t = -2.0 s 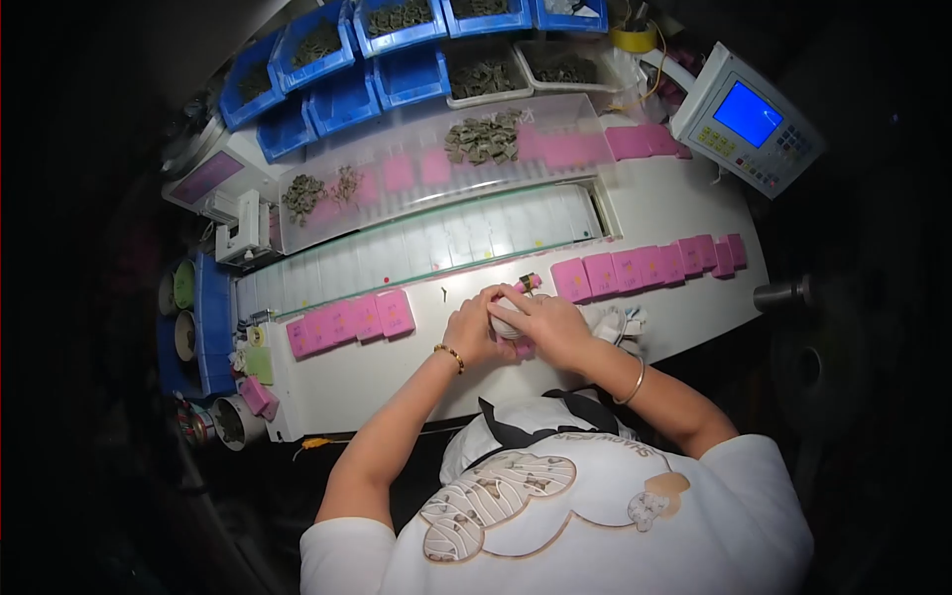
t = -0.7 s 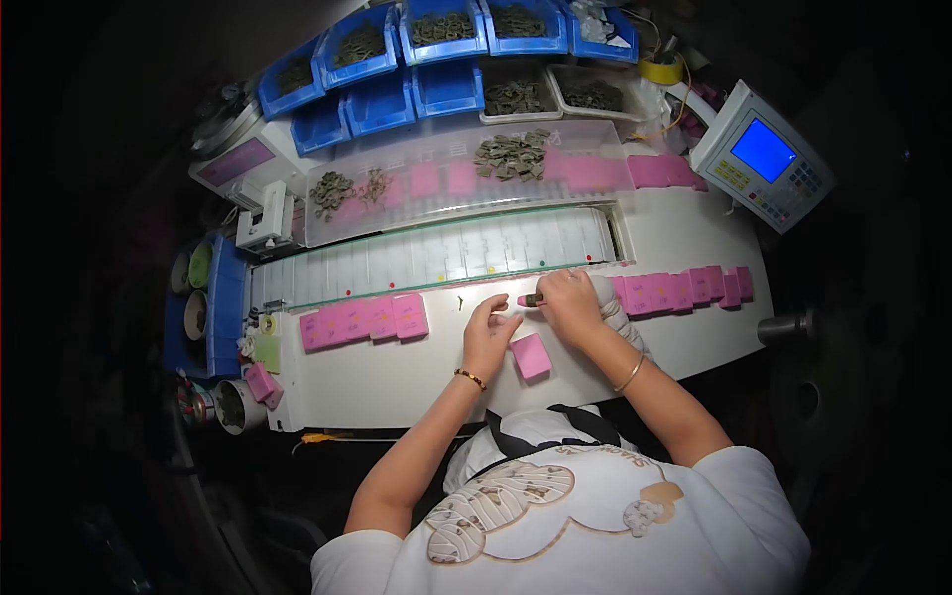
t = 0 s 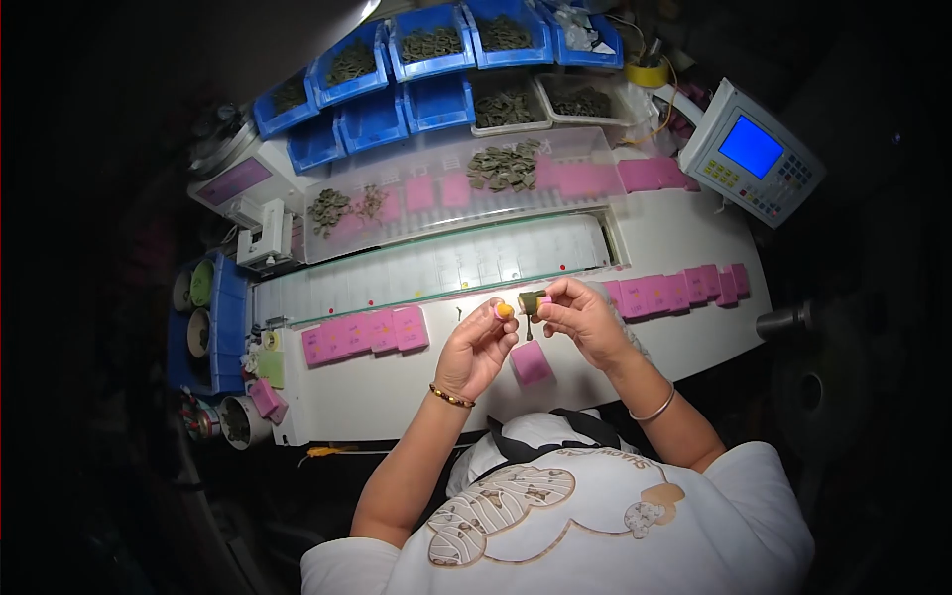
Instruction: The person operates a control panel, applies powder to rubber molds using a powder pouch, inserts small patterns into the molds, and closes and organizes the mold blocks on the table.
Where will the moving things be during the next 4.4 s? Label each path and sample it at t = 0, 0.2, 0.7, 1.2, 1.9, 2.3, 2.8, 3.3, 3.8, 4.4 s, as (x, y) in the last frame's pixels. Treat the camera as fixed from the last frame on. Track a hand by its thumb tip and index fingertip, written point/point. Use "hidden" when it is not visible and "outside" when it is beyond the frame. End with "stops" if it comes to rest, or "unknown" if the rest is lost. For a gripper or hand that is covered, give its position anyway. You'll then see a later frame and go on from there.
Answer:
dark green wax ring: (530, 303) (515, 311) (500, 298) (499, 304) (464, 308) (486, 300) (501, 307) (495, 326) (465, 317) (439, 328)
large yellow and pink mold core: (543, 303) (530, 308) (506, 305) (502, 314) (524, 295) (531, 324) (533, 328) (526, 337) (504, 342) (479, 348)
small yellow and pink mold core: (504, 311) (486, 336) hidden hidden (473, 329) (462, 319) (452, 327) (442, 335) (432, 343) (400, 354)
dark wax sprue stick: (528, 330) (523, 331) hidden hidden hidden hidden hidden (513, 359) (493, 376) (472, 394)
left hand: (491, 309)/(507, 302) (491, 307)/(509, 299) (487, 297)/(511, 296) (484, 297)/(511, 305) (452, 293)/(469, 297) (503, 304)/(481, 286) (495, 320)/(488, 317) (498, 352)/(504, 350) (487, 343)/(457, 290) (456, 341)/(438, 313)
right hand: (541, 311)/(542, 302) (530, 316)/(532, 308) (506, 313)/(513, 304) (511, 326)/(516, 316) (538, 306)/(544, 295) (526, 286)/(516, 299) (519, 287)/(513, 303) (507, 303)/(512, 320) (486, 307)/(492, 316) (463, 309)/(462, 327)

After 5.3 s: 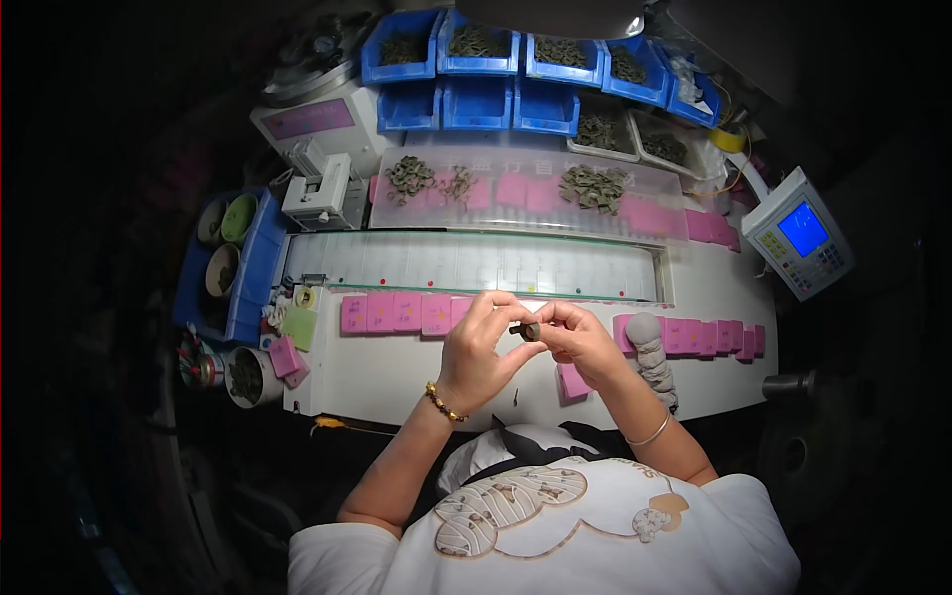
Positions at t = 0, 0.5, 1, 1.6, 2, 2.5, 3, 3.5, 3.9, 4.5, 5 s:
dark green wax ring: (528, 330) (524, 329) (510, 322) (246, 295) hidden hidden hidden hidden hidden hidden hidden
large yellow and pink mold core: hidden hidden hidden (518, 343) (507, 349) (565, 325) (623, 335) (641, 349) (638, 340) (653, 338) (663, 336)
small yellow and pink mold core: hidden hidden hidden hidden hidden (540, 318) (604, 334) (626, 349) (632, 347) hidden hidden
left hand: (535, 344)/(525, 320) (534, 343)/(525, 317) (511, 336)/(505, 314) (261, 287)/(254, 290) (267, 295)/(262, 279) (535, 328)/(537, 309) (598, 346)/(596, 324) (621, 361)/(620, 337) (633, 354)/(636, 336) (613, 356)/(613, 327) (578, 355)/(572, 331)
right hand: (536, 328)/(535, 327) (528, 326)/(519, 333) (516, 320)/(510, 328) (518, 342)/(514, 330) (516, 347)/(510, 343) (573, 329)/(572, 313) (621, 345)/(627, 325) (643, 360)/(648, 345) (639, 351)/(631, 330) (647, 321)/(656, 298) (654, 346)/(666, 323)

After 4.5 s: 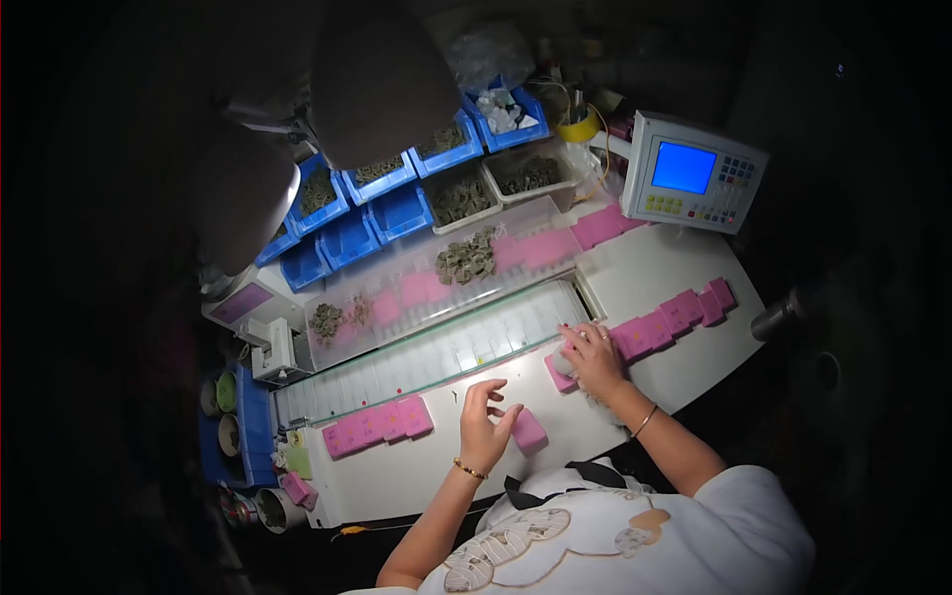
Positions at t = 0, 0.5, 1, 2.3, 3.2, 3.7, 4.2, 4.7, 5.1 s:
pink rubber mold block: (528, 430) (528, 430) (528, 430) (501, 405) (498, 403) (499, 407) (477, 410) (443, 405) (371, 368)
large yellow and pink mold core: (555, 373) (579, 361) hidden (509, 412) (511, 407) hidden hidden hidden hidden
left hand: (519, 406)/(504, 383) (495, 415)/(478, 398) (496, 416)/(483, 400) (494, 413)/(495, 404) (520, 421)/(500, 406) (518, 435)/(515, 418) (490, 417)/(478, 402) (494, 413)/(465, 398) (399, 372)/(381, 365)
right hand: (561, 353)/(558, 329) (575, 374)/(575, 349) (563, 376)/(564, 358) (519, 422)/(503, 400) (507, 418)/(514, 392) (514, 417)/(522, 396) (504, 412)/(501, 390) (479, 394)/(487, 385) (515, 392)/(521, 375)

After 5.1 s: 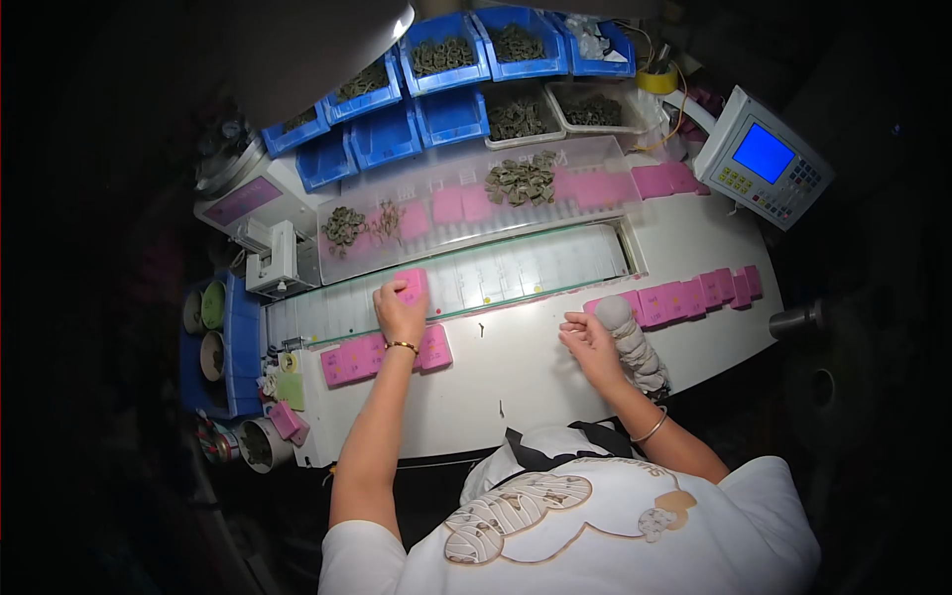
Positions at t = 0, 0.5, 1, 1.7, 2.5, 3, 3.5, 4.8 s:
white cloth powder pouch: (632, 345) (632, 345) (632, 345) (632, 345) (632, 345) (632, 345) (632, 345) (594, 365)
pink rubber mold block: (434, 347) (434, 347) (454, 346) (548, 364) (545, 361) (537, 350) stops
dark green wax ring: hidden hidden hidden hidden (543, 361) (541, 357) (572, 344) hidden
left hand: (425, 295)/(404, 285) (417, 292)/(393, 276) (461, 363)/(447, 329) (537, 384)/(534, 357) (554, 380)/(538, 339) (551, 387)/(539, 331) stops
right hand: (559, 336)/(565, 318) (603, 333)/(608, 314) (606, 346)/(614, 326) (542, 356)/(553, 356) (560, 381)/(553, 355) (529, 366)/(552, 345) (570, 357)/(567, 332) (565, 374)/(535, 354)

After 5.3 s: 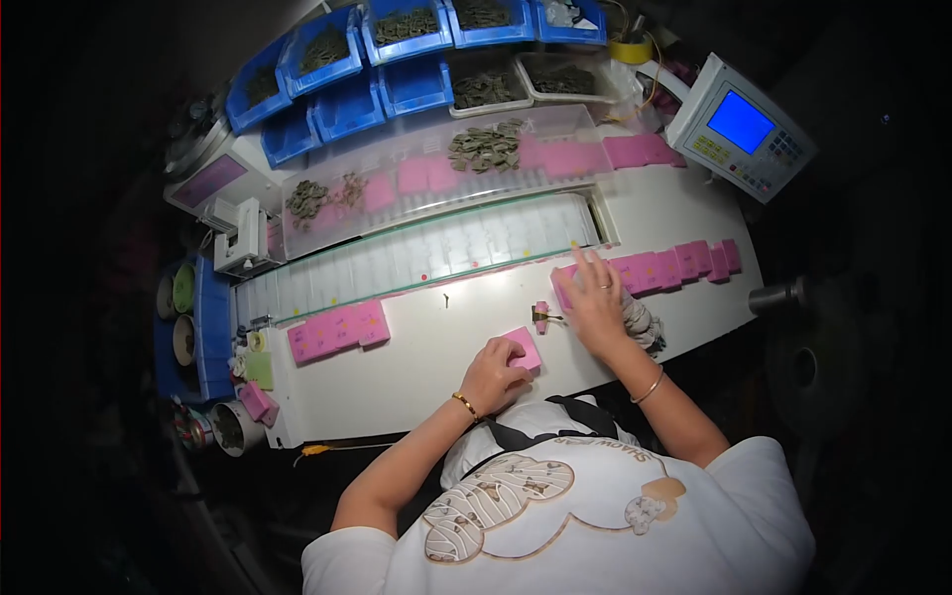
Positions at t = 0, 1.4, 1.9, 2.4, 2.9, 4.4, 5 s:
dark green wax ring: (540, 317) (502, 312) (478, 283) (472, 288) (472, 284) (487, 330) (469, 332)
large yellow and pink mold core: (541, 308) (520, 313) (488, 289) (482, 305) (477, 323) hidden hidden
small yellow and pink mold core: (541, 326) (489, 320) hidden hidden hidden (456, 336) (434, 328)
left hand: (525, 385)/(525, 379) (509, 321)/(515, 295) (465, 284)/(475, 276) (457, 290)/(481, 281) (448, 278)/(482, 269) (497, 349)/(481, 305) (490, 340)/(476, 316)
right hand: (574, 298)/(561, 269) (513, 321)/(516, 305) (487, 295)/(492, 285) (487, 317)/(493, 304) (496, 332)/(498, 325) (498, 307)/(495, 326) (484, 312)/(478, 331)

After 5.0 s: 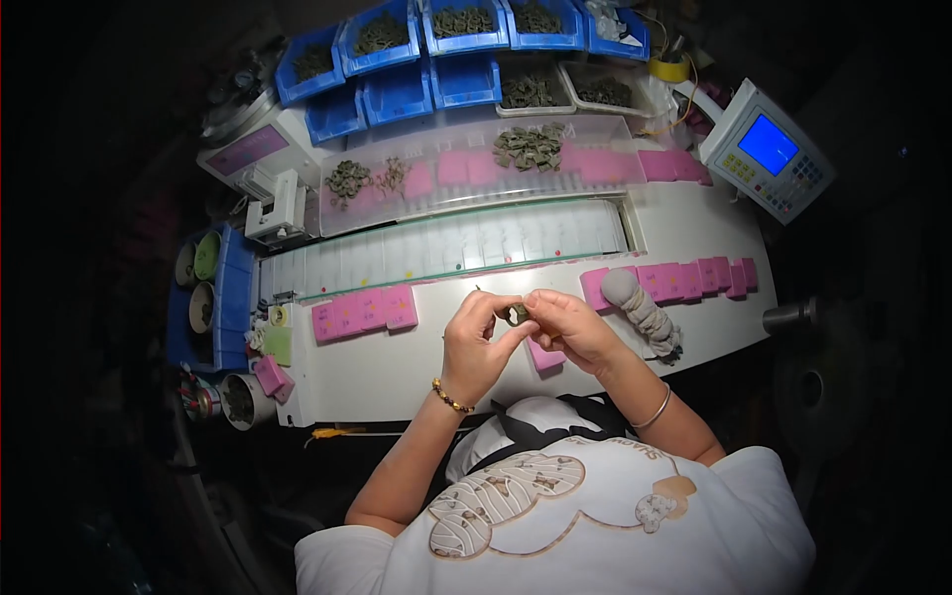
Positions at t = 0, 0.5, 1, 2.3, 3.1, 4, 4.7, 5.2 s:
pink rubber mold block: (546, 351) (544, 349) (527, 332) (534, 329) (534, 329) (534, 329) (545, 321) (537, 325)
dark green wax ring: (515, 314) (479, 289) (454, 179) (456, 164) stops
large yellow and pink mold core: hidden hidden hidden (538, 281) (542, 303) (533, 285) (608, 291) (639, 294)
small yellow and pink mold core: (475, 310) (457, 303) hidden (511, 286) (531, 304) (516, 292) hidden hidden
left hand: (531, 325)/(520, 300) (496, 304)/(488, 276) (470, 188)/(461, 176) (504, 294)/(504, 276) (520, 302)/(528, 290) (525, 305)/(517, 284) (555, 315)/(548, 280) (517, 313)/(506, 291)
right hand: (530, 296)/(520, 315) (547, 375)/(540, 325) (538, 314)/(541, 319) (548, 290)/(538, 269) (556, 326)/(559, 328) (535, 315)/(539, 271) (613, 289)/(619, 259) (629, 307)/(645, 287)

